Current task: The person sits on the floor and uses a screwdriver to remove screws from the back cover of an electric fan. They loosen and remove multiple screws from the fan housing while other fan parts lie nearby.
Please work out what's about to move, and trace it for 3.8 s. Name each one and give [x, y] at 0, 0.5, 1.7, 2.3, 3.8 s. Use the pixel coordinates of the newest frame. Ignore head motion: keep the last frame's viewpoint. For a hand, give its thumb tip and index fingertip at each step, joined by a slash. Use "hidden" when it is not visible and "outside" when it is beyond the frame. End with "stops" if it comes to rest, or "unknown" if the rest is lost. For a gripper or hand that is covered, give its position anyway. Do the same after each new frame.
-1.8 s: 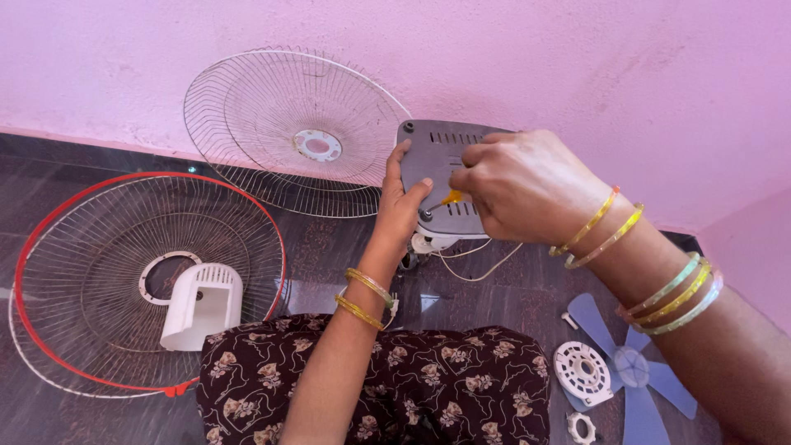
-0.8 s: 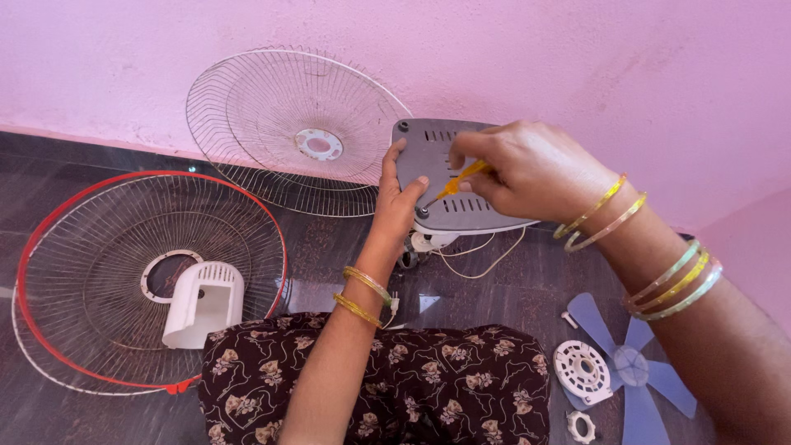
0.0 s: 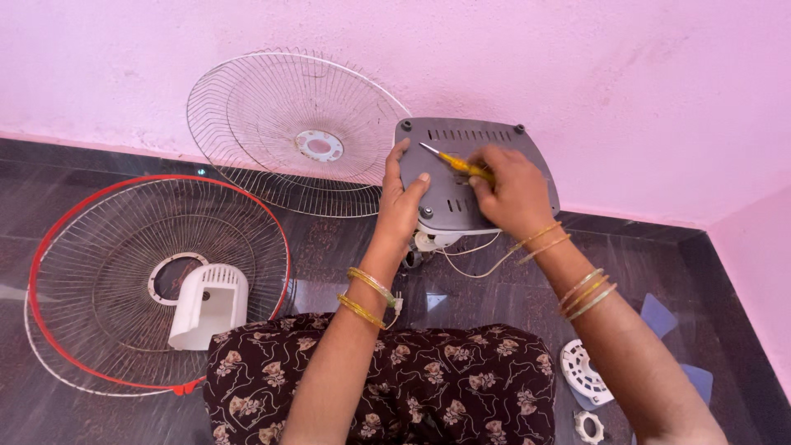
right hand: [475, 179]/[474, 164] [427, 226]/[434, 204] [443, 223]/[436, 208] [434, 221]/[436, 201] [442, 225]/[432, 207]

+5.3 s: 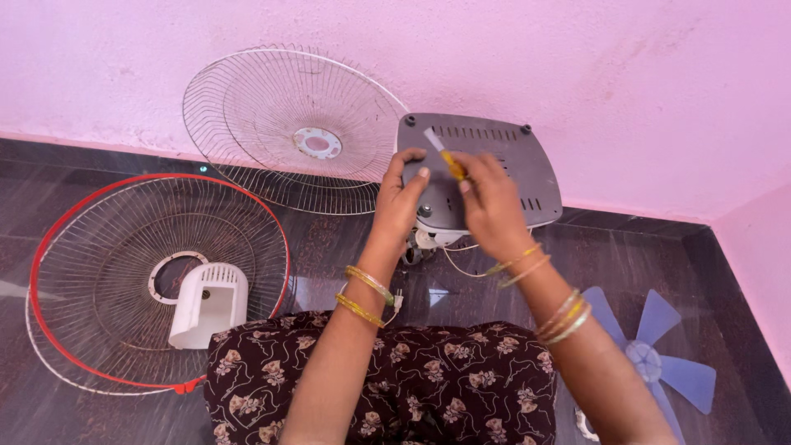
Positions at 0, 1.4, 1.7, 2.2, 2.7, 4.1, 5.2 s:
yellow-handled screwdriver: [452, 164] [446, 188] [447, 199] [456, 227] [460, 266] [470, 321] [469, 320]
fan base with grey cover: [480, 173] [475, 187] [475, 194] [473, 217] [474, 241] [480, 236] [480, 236]
black rubber foot: [425, 211] [424, 234] [423, 244] [427, 280] [427, 311] [440, 304] [440, 304]
left hand: [426, 174]/[425, 157] [433, 240]/[434, 223] [430, 252]/[431, 236] [434, 288]/[433, 270] [436, 320]/[435, 294] [446, 314]/[436, 273] [446, 314]/[435, 271]
right hand: [465, 183]/[453, 158] [460, 198]/[444, 175] [463, 206]/[449, 181] [472, 231]/[457, 213] [475, 269]/[462, 255] [478, 338]/[476, 321] [489, 357]/[468, 326]

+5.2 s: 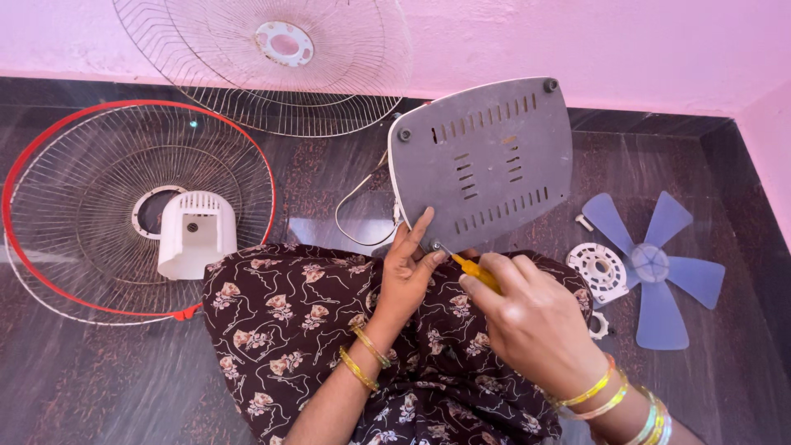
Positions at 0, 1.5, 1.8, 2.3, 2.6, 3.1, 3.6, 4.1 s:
right hand: [494, 306]/[470, 273] [475, 305]/[467, 277] [478, 306]/[467, 278] [503, 303]/[471, 271] [502, 303]/[471, 271] [497, 307]/[469, 280] [496, 308]/[457, 279] [463, 283]/[471, 253]

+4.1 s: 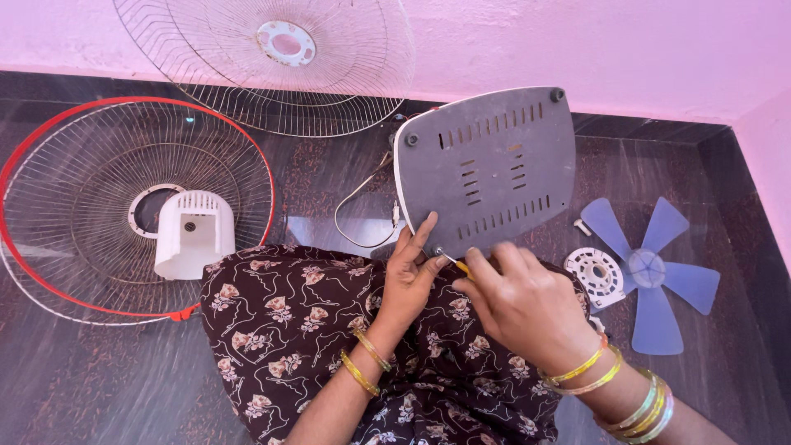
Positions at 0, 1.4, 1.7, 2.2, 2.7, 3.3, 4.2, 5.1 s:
fan base with grey cover: [487, 171] [487, 171] [487, 171] [491, 178] stops
right hand: [464, 286]/[471, 257] [479, 284]/[471, 264] [488, 294]/[471, 266] [482, 311]/[475, 294] [502, 306]/[473, 284] [486, 312]/[465, 279] [488, 297]/[485, 286] [450, 263]/[459, 251]

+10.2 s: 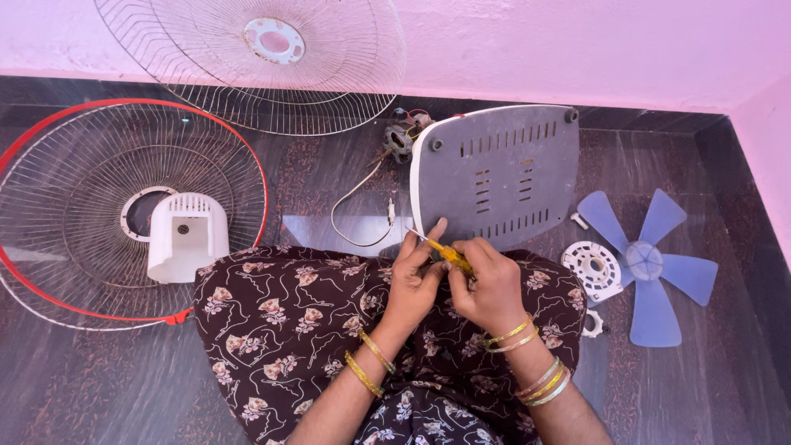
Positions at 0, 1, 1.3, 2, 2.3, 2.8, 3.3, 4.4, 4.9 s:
yellow-handled screwdriver: [449, 253] [452, 252] [446, 254] [459, 250] [461, 248] [458, 244] [452, 235] [452, 178] [449, 177]
fan base with grey cover: [497, 184] [496, 184] [496, 185] [496, 183] [499, 186] [501, 193] [485, 176] [476, 164] [473, 169]
small metal screw: hidden hidden hidden [448, 255] [449, 255] [444, 251] [438, 241] [448, 189] [447, 191]
left hand: [443, 267]/[444, 223] [441, 266]/[443, 223] [441, 267]/[445, 223] [447, 264]/[444, 221] [446, 262]/[447, 229] [430, 253]/[434, 226] [417, 248]/[412, 215] [454, 322]/[456, 310] [441, 393]/[453, 387]
right hand: [455, 264]/[455, 249] [457, 263]/[457, 246] [457, 265]/[454, 250] [456, 261]/[463, 250] [456, 257]/[462, 247] [451, 255]/[455, 245] [447, 246]/[451, 233] [454, 193]/[464, 181] [452, 194]/[463, 185]

